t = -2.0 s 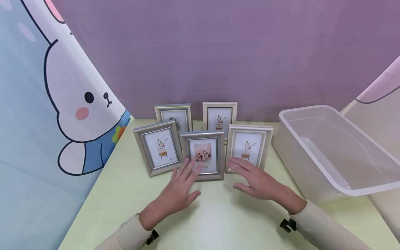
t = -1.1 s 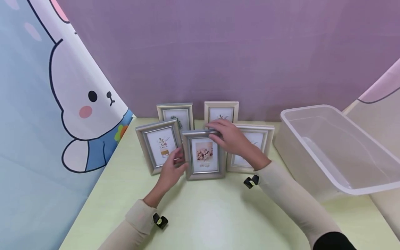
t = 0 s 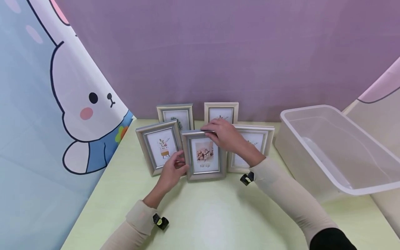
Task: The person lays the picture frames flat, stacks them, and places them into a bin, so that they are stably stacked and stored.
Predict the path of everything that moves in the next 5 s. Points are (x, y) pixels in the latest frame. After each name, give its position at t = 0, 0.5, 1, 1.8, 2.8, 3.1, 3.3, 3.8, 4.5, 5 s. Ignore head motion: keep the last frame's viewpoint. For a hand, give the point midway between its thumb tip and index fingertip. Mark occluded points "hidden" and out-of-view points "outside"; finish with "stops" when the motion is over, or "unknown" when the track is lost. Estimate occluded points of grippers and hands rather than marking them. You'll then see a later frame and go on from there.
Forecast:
gray picture frame with pink flower photo: (204, 155) (207, 152) (207, 157) (207, 163) (210, 164) stops
left hand: (185, 159) (186, 156) (187, 153) (192, 152) (192, 152) (188, 153) (186, 152) (182, 144) (182, 144) (183, 148)
right hand: (202, 132) (208, 132) (220, 141) (230, 162) (234, 167) (237, 167) stops

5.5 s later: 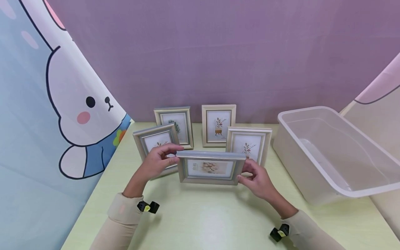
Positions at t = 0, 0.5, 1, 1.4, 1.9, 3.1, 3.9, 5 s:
gray picture frame with pink flower photo: (210, 167) (210, 173) (209, 187) (209, 196) (209, 199) (210, 202) stops
left hand: (180, 155) (183, 157) (183, 166) (185, 173) (187, 177) (188, 179) (214, 158) (228, 162)
right hand: (237, 171) (239, 170) (236, 180) (235, 187) (234, 191) (234, 188) (244, 136) (234, 130)

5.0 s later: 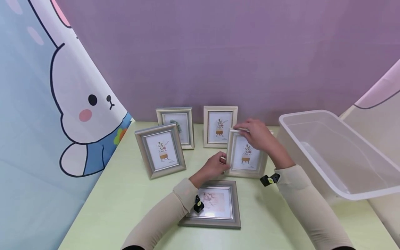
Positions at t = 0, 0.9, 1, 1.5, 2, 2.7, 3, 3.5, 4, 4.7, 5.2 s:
cream picture frame with plant print: (248, 153) (246, 150) (245, 149) (237, 147) (227, 151) (219, 156) (220, 156) (221, 155) (222, 157) stops
left hand: (229, 163) (227, 158) (226, 157) (217, 147) (209, 140) (209, 140) (207, 141) (194, 137) stops
right hand: (236, 131) (238, 126) (239, 125) (246, 124) (248, 132) (247, 148) (248, 149) (250, 149) stops

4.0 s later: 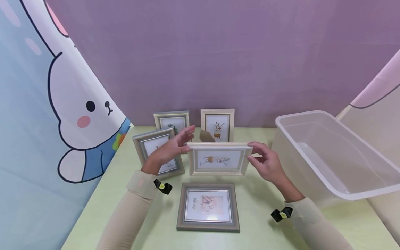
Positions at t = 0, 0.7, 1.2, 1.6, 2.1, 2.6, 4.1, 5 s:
cream picture frame with plant print: (219, 159) (219, 161) (218, 160) (217, 160) (217, 161) (214, 170) (207, 198) (207, 200)
left hand: (192, 136) (192, 137) (192, 138) (192, 141) (191, 146) (189, 149) (184, 176) (183, 179)
right hand: (248, 152) (248, 153) (247, 153) (246, 153) (245, 154) (242, 158) (229, 180) (228, 183)

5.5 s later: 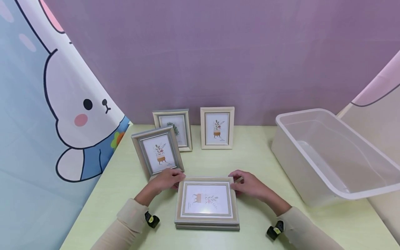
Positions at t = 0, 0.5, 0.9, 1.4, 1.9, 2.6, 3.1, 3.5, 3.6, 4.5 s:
left hand: (183, 179) (183, 178) (171, 167) (146, 159) (135, 161) (144, 167) (144, 167) (144, 167) (144, 166) (141, 158)
right hand: (228, 183) (228, 183) (227, 168) (207, 143) (181, 128) (168, 129) (168, 130) (169, 130) (169, 129) (174, 127)

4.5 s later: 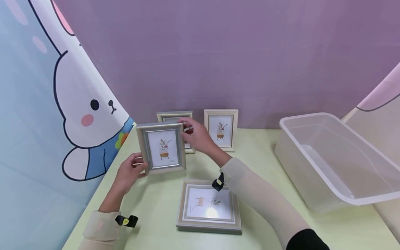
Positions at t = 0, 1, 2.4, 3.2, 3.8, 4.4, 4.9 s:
gray picture frame with plant print: (162, 148) (180, 145) (198, 151) (204, 151) (206, 153) (208, 151) (210, 152)
left hand: (145, 158) (156, 150) (182, 140) (190, 139) (192, 140) (192, 139) (184, 140)
right hand: (178, 127) (203, 132) (224, 157) (230, 143) (230, 145) (231, 145) (236, 146)

